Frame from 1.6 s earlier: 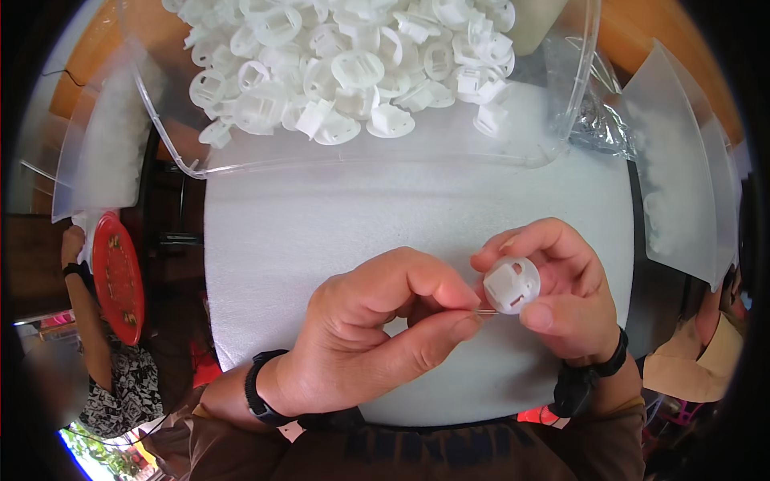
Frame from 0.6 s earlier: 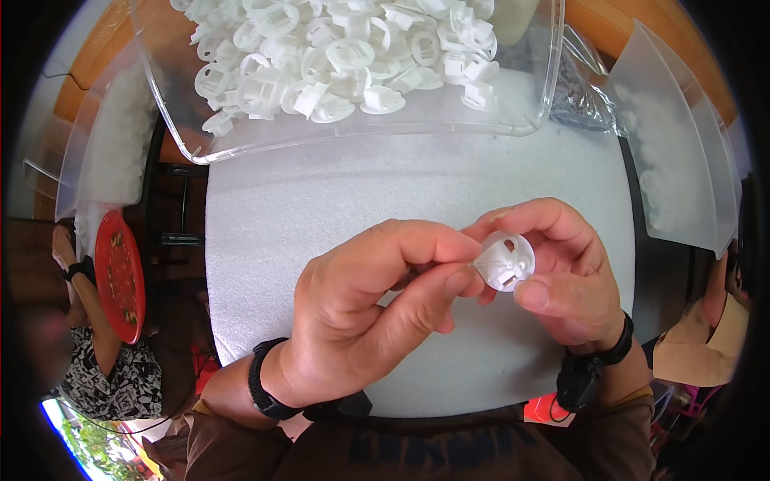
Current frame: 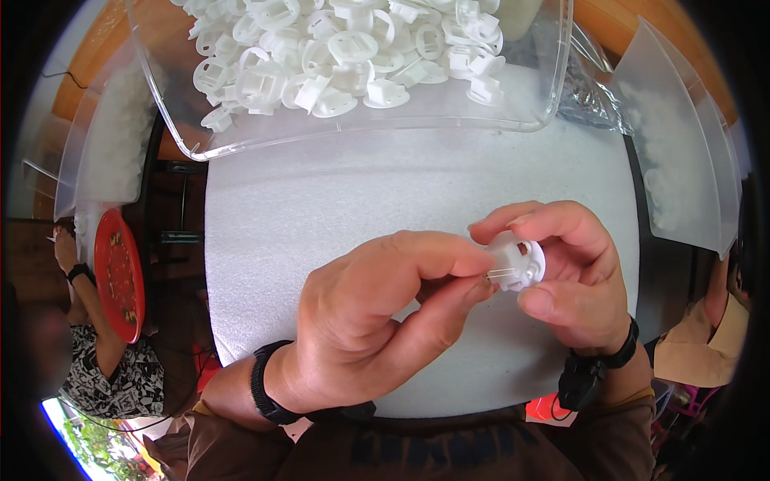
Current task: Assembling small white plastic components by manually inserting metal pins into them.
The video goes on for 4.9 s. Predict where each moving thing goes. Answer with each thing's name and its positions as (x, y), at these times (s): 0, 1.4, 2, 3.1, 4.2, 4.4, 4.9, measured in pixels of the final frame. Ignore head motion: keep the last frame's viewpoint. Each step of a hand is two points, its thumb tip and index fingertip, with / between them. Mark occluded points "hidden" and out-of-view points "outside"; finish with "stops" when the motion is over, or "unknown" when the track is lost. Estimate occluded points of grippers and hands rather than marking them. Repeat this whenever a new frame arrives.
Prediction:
white plastic round socket: (517, 262) (521, 256) (509, 262) (668, 296) hidden hidden hidden
small metal pin: (499, 274) (500, 274) (485, 267) (662, 289) hidden hidden hidden
left hand: (461, 291)/(469, 257) (455, 293)/(471, 270) (458, 287)/(463, 266) (424, 274)/(428, 265) (423, 262)/(431, 252) (421, 275)/(425, 263) (448, 334)/(459, 313)
right hand: (536, 301)/(518, 216) (528, 293)/(524, 239) (522, 304)/(517, 225) (666, 306)/(675, 284) (637, 339)/(661, 288) (600, 418)/(628, 376) unknown

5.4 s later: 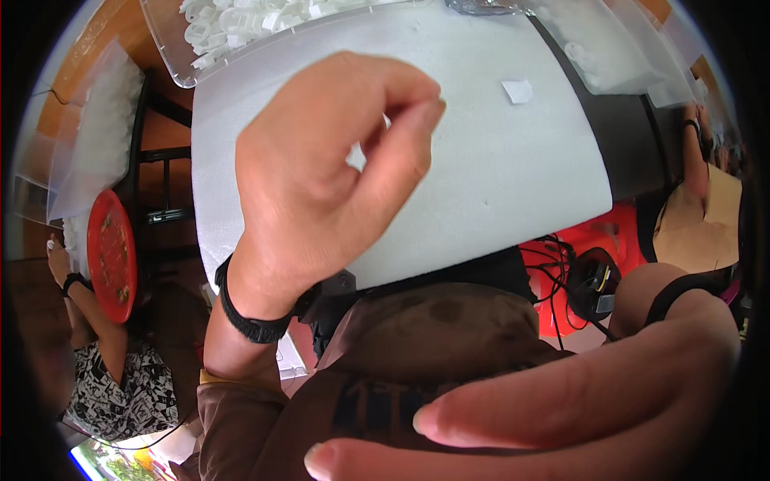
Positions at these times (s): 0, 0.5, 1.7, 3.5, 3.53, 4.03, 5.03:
left hand: (400, 110)/(407, 86) (302, 247)/(262, 208) unknown

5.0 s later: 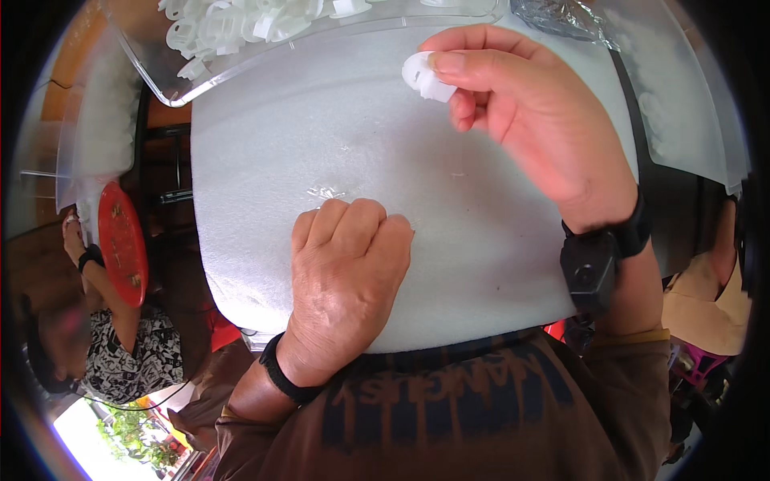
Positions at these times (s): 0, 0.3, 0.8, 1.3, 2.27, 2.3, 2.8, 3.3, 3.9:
white plastic round socket: (428, 76) (416, 100) (421, 103) (456, 58) (487, 73) (490, 74) (495, 65) (495, 65) (492, 58)
small metal pin: hidden hidden hidden (423, 56) (443, 73) (445, 73) (462, 80) (459, 86) (457, 84)
left hand: (391, 245)/(393, 234) (357, 310)/(350, 293) (282, 388)/(261, 366) (377, 41)/(388, 36) (400, 108)/(388, 59) (401, 109)/(391, 59) (425, 110)/(425, 79) (419, 113)/(425, 85) (418, 121)/(423, 74)
right hand: (457, 58)/(428, 58) (450, 53)/(405, 63) (469, 72)/(385, 56) (499, 69)/(436, 15) (544, 93)/(453, 32) (544, 94)/(454, 32) (547, 98)/(475, 19) (549, 114)/(476, 23) (541, 145)/(484, 25)

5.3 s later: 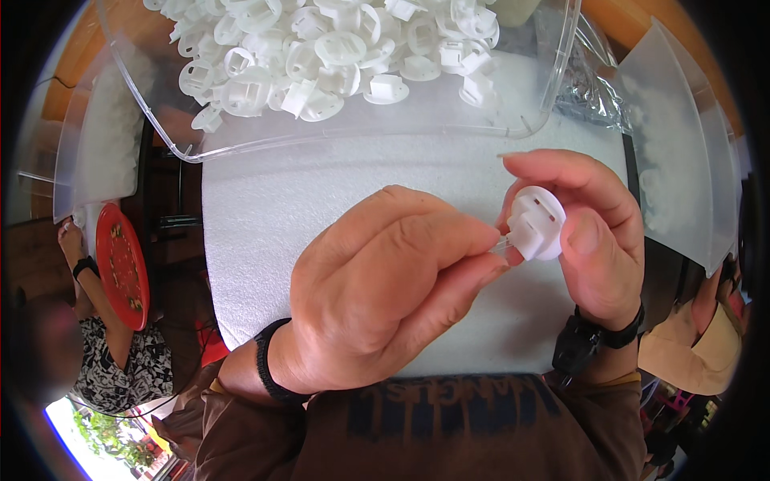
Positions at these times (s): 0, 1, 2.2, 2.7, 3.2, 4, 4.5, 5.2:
white plastic round socket: (535, 224) (530, 227) (504, 228) (514, 218) (522, 221) (639, 272) (653, 262) (705, 250)
small metal pin: (502, 243) (506, 248) (487, 254) (478, 242) hidden hidden hidden hidden
left hand: (483, 267)/(483, 235) (490, 274)/(480, 239) (467, 256)/(479, 244) (459, 258)/(459, 235) (475, 245)/(488, 239) (307, 314)/(309, 305) (337, 318)/(341, 311) (386, 299)/(392, 291)
right hand: (603, 233)/(511, 171) (567, 260)/(487, 191) (536, 253)/(477, 222) (539, 256)/(492, 205) (513, 275)/(494, 196) (629, 279)/(641, 259) (645, 264)/(649, 253) (705, 265)/(710, 244)

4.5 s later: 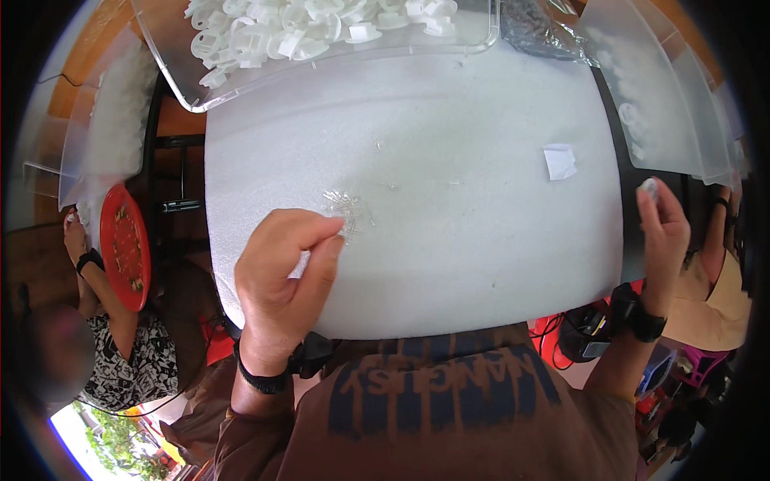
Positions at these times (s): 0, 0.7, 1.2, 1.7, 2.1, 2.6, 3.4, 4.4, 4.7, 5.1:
white plastic round socket: (650, 189) (699, 168) hidden hidden hidden hidden hidden hidden hidden hidden
white plastic round socket: (361, 34) (361, 34) (361, 34) (361, 34) (352, 37) (399, 177) (499, 148) (481, 98) stops
small metal pin: hidden hidden hidden hidden hidden hidden (461, 181) (441, 110) stops
left hand: (331, 240)/(333, 225) (378, 215)/(381, 199) (376, 205)/(388, 205) (323, 233)/(328, 208) (301, 252)/(296, 236) (290, 249)/(294, 222) (392, 129)/(413, 105) (401, 109)/(399, 97) (405, 109)/(403, 96) (404, 107)/(396, 101)
right hand: (641, 190)/(644, 182) (702, 181)/(703, 164) unknown

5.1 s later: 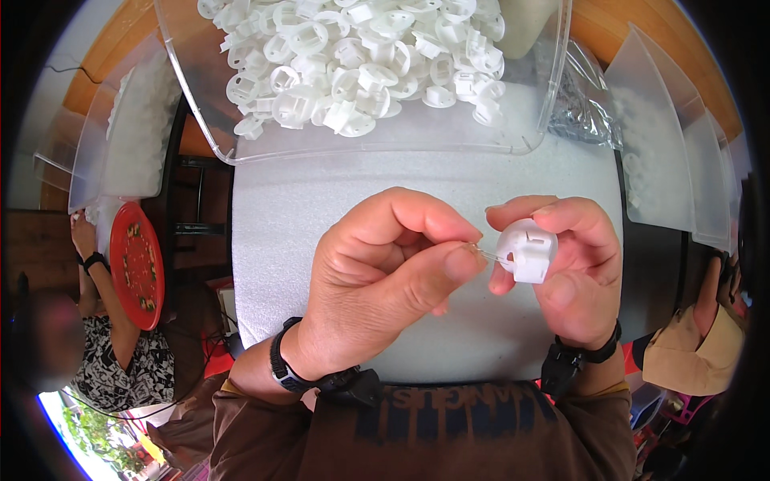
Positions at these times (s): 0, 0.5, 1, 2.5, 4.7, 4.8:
white plastic round socket: (527, 250) (526, 259) (523, 262) (536, 267) (657, 268) (659, 271)
small metal pin: (491, 255) (494, 267) (489, 252) (516, 289) (649, 260) hidden
left hand: (465, 252)/(454, 233) (472, 262)/(457, 250) (478, 263)/(465, 247) (481, 312)/(491, 297) (357, 293)/(356, 270) (317, 286)/(313, 268)
right hand: (549, 293)/(542, 213) (544, 293)/(534, 210) (538, 297)/(527, 216) (516, 292)/(540, 288) (657, 274)/(663, 254) (659, 272)/(664, 254)

